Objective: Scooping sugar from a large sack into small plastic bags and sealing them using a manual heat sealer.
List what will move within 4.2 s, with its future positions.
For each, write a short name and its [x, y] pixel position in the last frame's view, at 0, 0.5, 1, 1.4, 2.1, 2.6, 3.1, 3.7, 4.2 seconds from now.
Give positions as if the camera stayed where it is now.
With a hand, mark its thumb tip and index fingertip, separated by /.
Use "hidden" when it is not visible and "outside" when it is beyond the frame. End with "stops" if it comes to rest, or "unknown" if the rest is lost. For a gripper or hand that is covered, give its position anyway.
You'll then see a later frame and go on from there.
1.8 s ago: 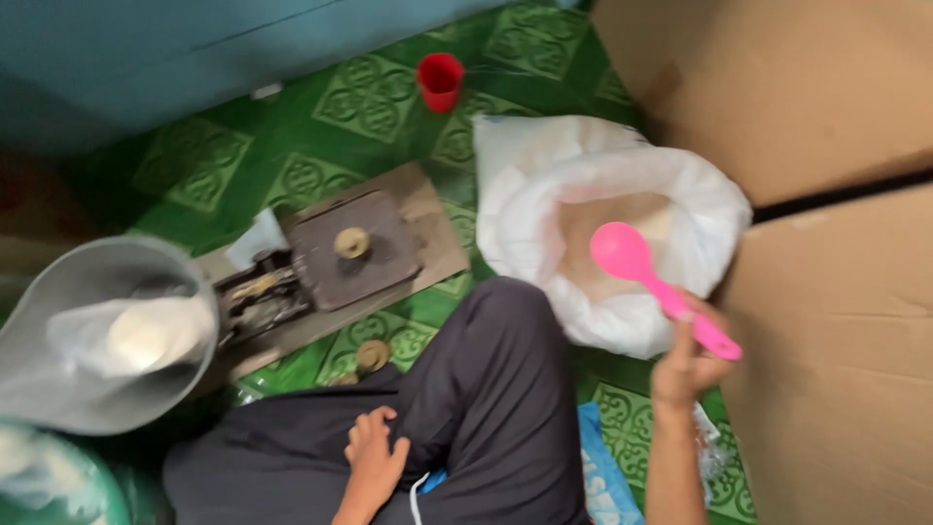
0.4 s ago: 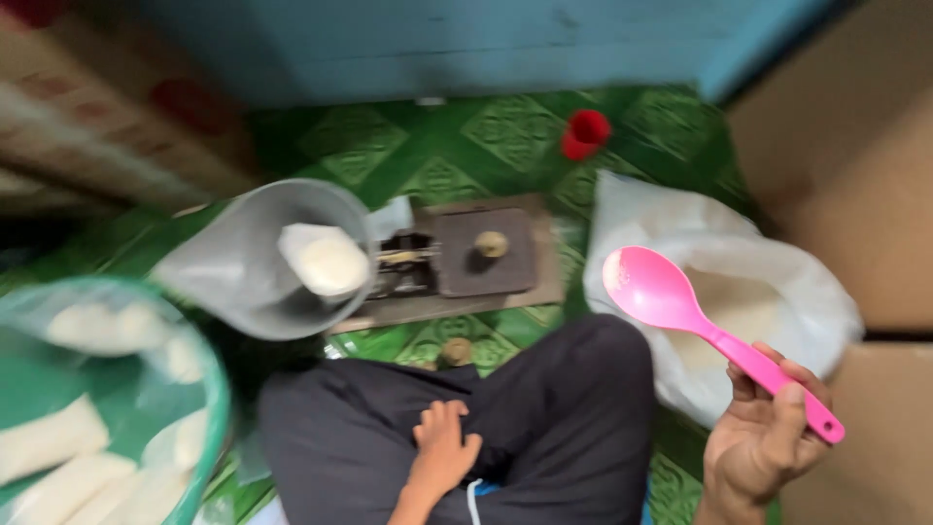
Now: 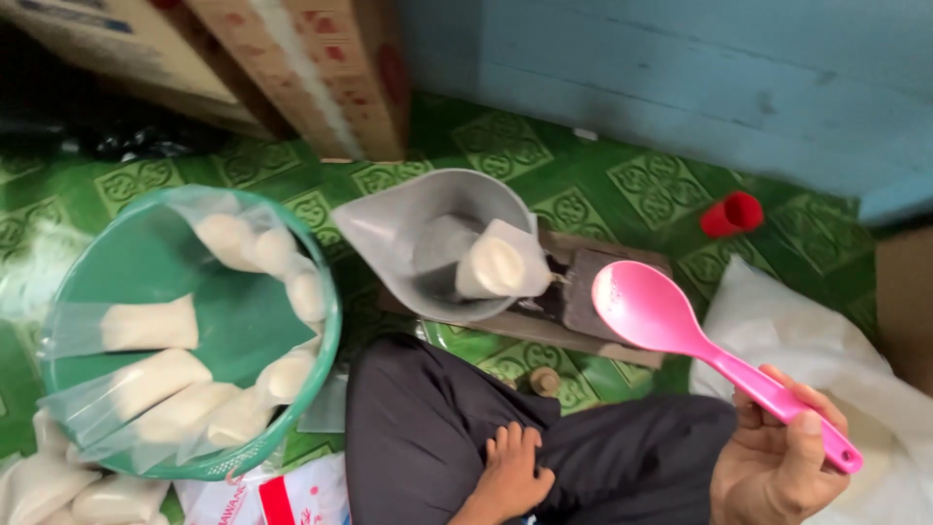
pink plastic spoon: [707, 350] [581, 309] [617, 324] [769, 386] [912, 509] [857, 486] [812, 477] [798, 470] [776, 448]
right hand: [800, 419]/[802, 392] [637, 358]/[648, 339] [663, 385]/[682, 374] [852, 464]/[870, 442] outside [861, 512]/[876, 499] [809, 491]/[818, 480] [802, 479]/[801, 468] [782, 477]/[847, 489]

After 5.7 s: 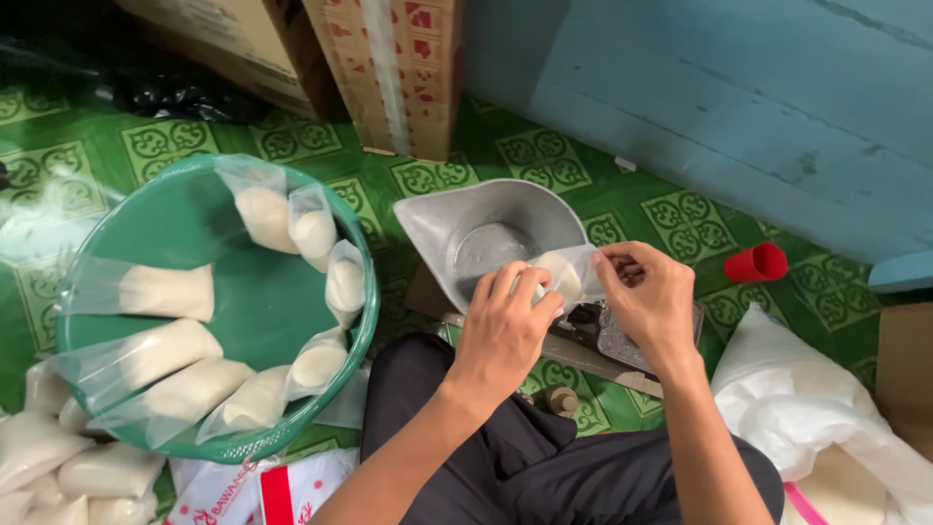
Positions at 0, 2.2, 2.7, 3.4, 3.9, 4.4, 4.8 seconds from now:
open clear bag of sugar: [558, 279] [213, 238] stops
left hand: [561, 304]/[551, 306] [149, 227]/[147, 220] [177, 232]/[119, 210] [149, 454]/[97, 449] outside/[461, 512] outside/[463, 499] outside/[455, 498]

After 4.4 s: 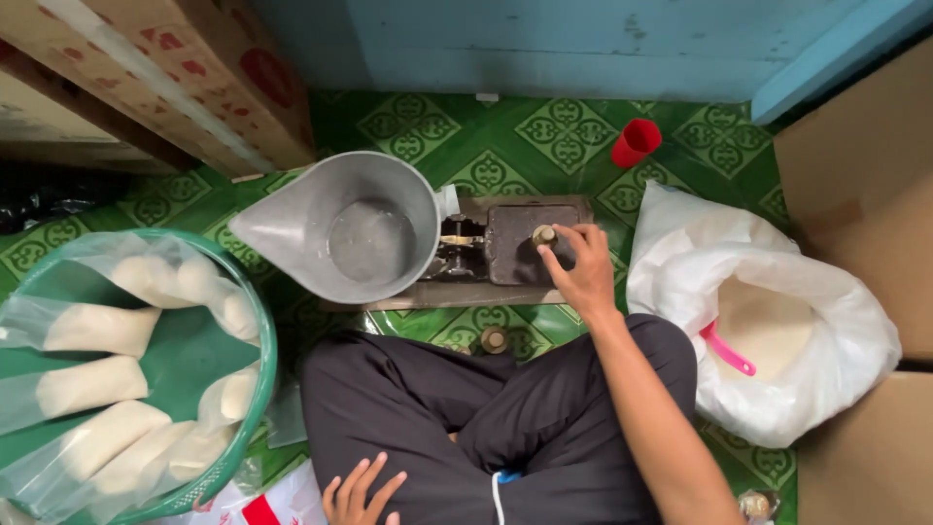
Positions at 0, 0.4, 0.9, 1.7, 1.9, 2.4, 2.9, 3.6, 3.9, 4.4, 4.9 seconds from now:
brass scale weight: [545, 236] [549, 240] [536, 320] [522, 325] stops
small brass scale weight: hidden hidden hidden hidden hidden [437, 344] [444, 343] [600, 262] [619, 252] hidden hidden
left hand: [401, 507]/[402, 471] [397, 504]/[398, 474] [393, 510]/[400, 474] [381, 517]/[391, 476] [380, 518]/[389, 477] [376, 520]/[385, 480] [374, 521]/[383, 481] [378, 521]/[386, 481] [382, 520]/[391, 483] [392, 518]/[400, 483] [392, 516]/[400, 482]
right hand: [545, 251]/[556, 228] [548, 247]/[556, 237] [530, 335]/[530, 321] [505, 331]/[508, 313] [459, 354]/[451, 343] [459, 361]/[438, 352] [441, 354]/[431, 349] [586, 240]/[585, 226] [597, 238]/[605, 251] [589, 238]/[599, 252] [590, 237]/[600, 251]

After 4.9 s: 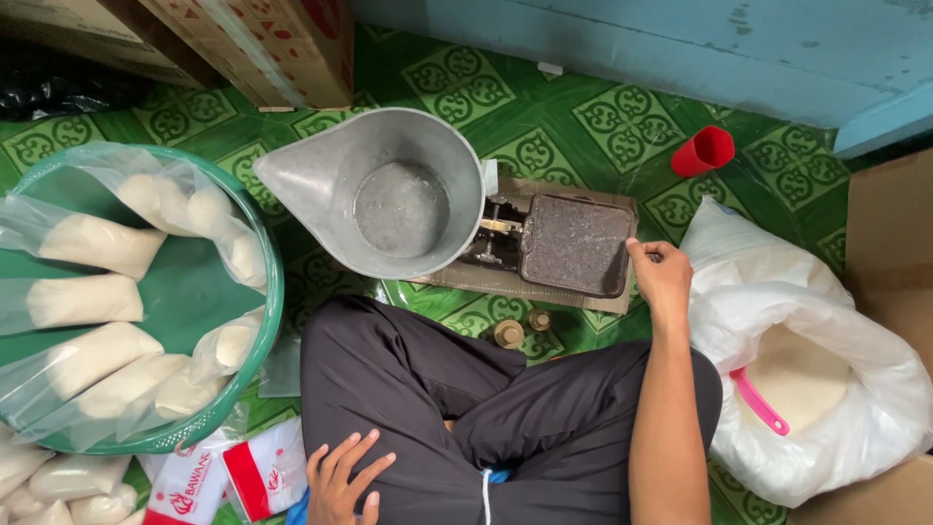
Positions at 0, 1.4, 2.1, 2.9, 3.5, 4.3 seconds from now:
right hand: [633, 243]/[640, 258] [673, 244]/[660, 232] [681, 220]/[666, 209] [580, 248]/[581, 230] [578, 243]/[576, 228] [575, 243]/[575, 225]

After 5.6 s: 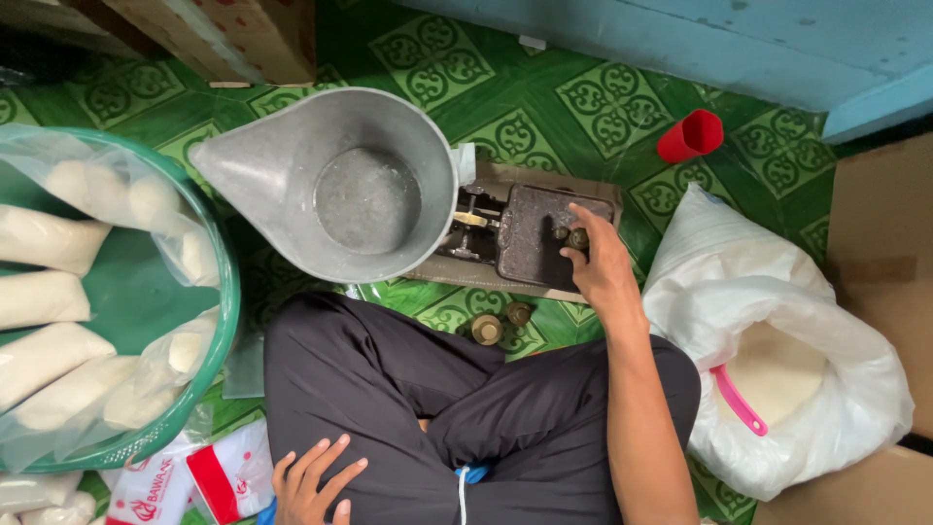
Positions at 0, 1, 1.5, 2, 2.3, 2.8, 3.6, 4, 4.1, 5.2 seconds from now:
left hand: [349, 497]/[364, 462] outside/[235, 520] outside/[112, 515] outside outside outside outside outside outside outside

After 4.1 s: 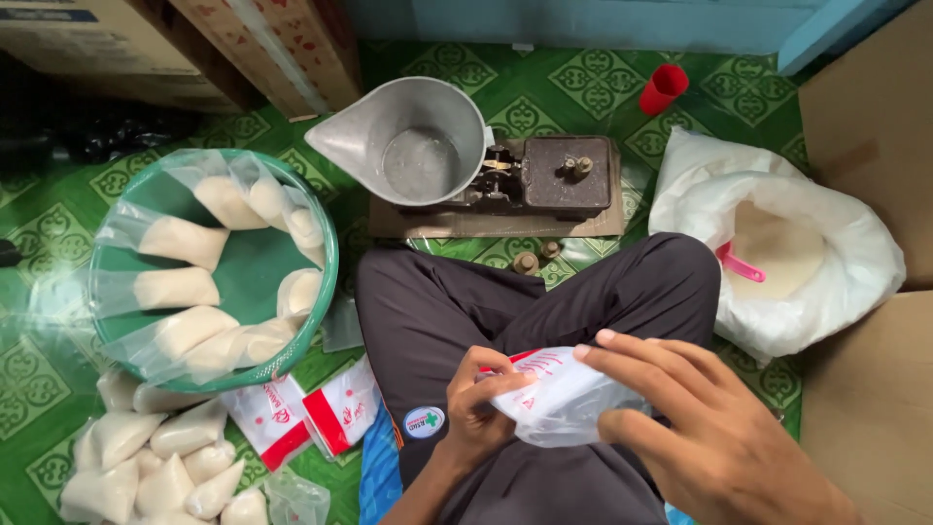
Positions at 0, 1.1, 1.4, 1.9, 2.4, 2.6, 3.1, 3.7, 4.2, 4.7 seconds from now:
red and white pack of plastic bags: [558, 394] [650, 467] [637, 465] [637, 483] [564, 446] [545, 432] [528, 392] [404, 391] [333, 392] [348, 364]
empty clear plastic bags: hidden hidden hidden hidden hidden hidden [565, 383] [620, 256] [622, 279] [602, 297]
left hand: [535, 397]/[531, 378] [598, 455]/[604, 440] [613, 459]/[603, 441] [585, 460]/[599, 438] [537, 440]/[551, 408] [527, 433]/[537, 394] [516, 409]/[521, 378] [387, 416]/[381, 386] [328, 403]/[311, 400] [407, 337]/[403, 322]
right hand: [614, 435]/[610, 421] [702, 446]/[712, 433] [686, 417]/[685, 417] [688, 493]/[682, 481] [606, 438]/[612, 419] [592, 420]/[605, 404] [573, 373]/[579, 362] [696, 212]/[695, 195] [682, 269]/[680, 262] [690, 283]/[686, 274]

